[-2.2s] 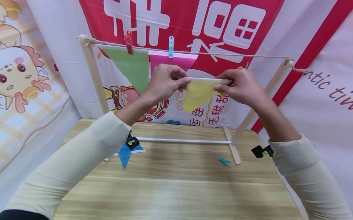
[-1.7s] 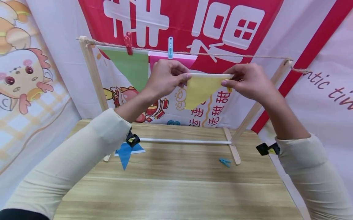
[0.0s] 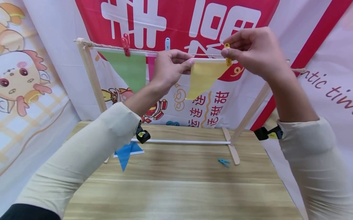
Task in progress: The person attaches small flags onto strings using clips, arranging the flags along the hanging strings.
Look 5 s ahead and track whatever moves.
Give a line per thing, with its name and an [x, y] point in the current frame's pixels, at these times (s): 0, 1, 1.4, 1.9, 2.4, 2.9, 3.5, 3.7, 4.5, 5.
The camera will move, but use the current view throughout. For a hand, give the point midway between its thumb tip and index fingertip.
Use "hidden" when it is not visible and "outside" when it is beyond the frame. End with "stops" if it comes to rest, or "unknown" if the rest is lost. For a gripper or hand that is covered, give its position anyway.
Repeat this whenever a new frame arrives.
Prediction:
yellow clothespin: [228, 54] [214, 46] [214, 49] [215, 53] stops
left hand: [191, 58] [193, 58] [192, 57] [194, 55] [193, 56] [190, 62] [187, 66] [186, 67] [181, 78] [179, 82]
right hand: [219, 47] [209, 32] [209, 36] [209, 42] [209, 44] [209, 46] [208, 47] [209, 47] [217, 45] [226, 40]

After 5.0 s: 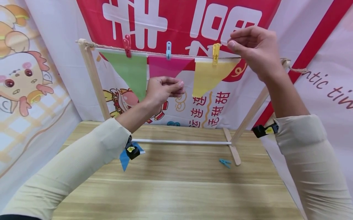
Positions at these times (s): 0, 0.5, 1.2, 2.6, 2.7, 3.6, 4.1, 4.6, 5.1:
left hand: [180, 82] [178, 84] [177, 87] [175, 101] [175, 101] [167, 109] [162, 114] [156, 119] [153, 125]
right hand: [227, 39] [225, 44] [218, 63] [209, 91] [208, 93] [208, 107] [208, 114] [209, 119] [210, 124]

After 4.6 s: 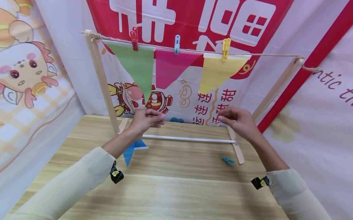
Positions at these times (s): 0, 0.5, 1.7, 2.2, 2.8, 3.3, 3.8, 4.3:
blue triangular flag: [132, 149] [132, 149] [132, 149] [132, 149] [132, 149] [132, 149] [131, 142] [131, 144]
left hand: [161, 115] [158, 121] [153, 135] [151, 141] [146, 150] [139, 157] [132, 155] [132, 153]
right hand: [215, 117] [215, 122] [217, 130] [216, 133] [216, 142] [221, 153] [224, 159] [225, 162]

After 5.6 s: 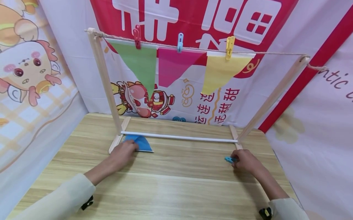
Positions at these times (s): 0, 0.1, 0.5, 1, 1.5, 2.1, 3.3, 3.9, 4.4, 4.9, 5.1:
blue triangular flag: [140, 142] [140, 142] [143, 141] [149, 143] [152, 138] [153, 136] [165, 125] [171, 120] [176, 116] [184, 113] [188, 114]
teal clothespin: [229, 159] [229, 159] [227, 157] [225, 153] [225, 149] [224, 148] [229, 132] [229, 123] [232, 115] [234, 108] [237, 105]
left hand: [132, 152] [133, 151] [137, 145] [140, 142] [147, 133] [148, 129] [157, 117] [163, 111] [168, 106] [176, 103] [180, 104]
right hand: [229, 162] [228, 161] [225, 158] [223, 153] [223, 148] [222, 145] [226, 130] [228, 120] [230, 112] [232, 104] [234, 101]

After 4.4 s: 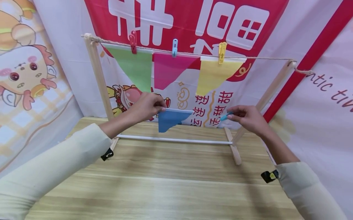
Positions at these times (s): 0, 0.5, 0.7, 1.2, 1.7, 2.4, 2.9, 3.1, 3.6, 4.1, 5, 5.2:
blue triangular flag: [171, 119] [178, 116] [183, 116] [191, 112] [194, 110] [206, 103] [213, 101] [219, 99] [227, 96] [234, 88] [257, 76] [257, 74]
teal clothespin: [226, 117] [228, 110] [230, 107] [238, 100] [243, 90] [246, 81] [247, 78] [248, 76] [251, 70] [259, 60] [271, 50] [272, 51]
left hand: [164, 109] [171, 106] [175, 107] [183, 103] [187, 100] [197, 94] [202, 88] [205, 88] [217, 83] [226, 73] [246, 61] [245, 59]
right hand: [224, 115] [226, 107] [227, 104] [236, 96] [242, 87] [246, 77] [247, 74] [247, 73] [252, 65] [261, 55] [274, 42] [276, 42]

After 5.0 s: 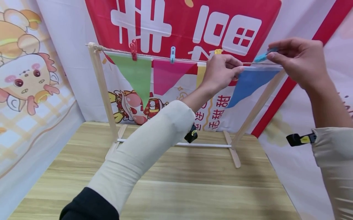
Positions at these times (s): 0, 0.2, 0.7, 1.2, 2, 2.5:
right hand: [265, 49] [268, 48] [267, 45] [266, 44] [260, 52] [258, 54]

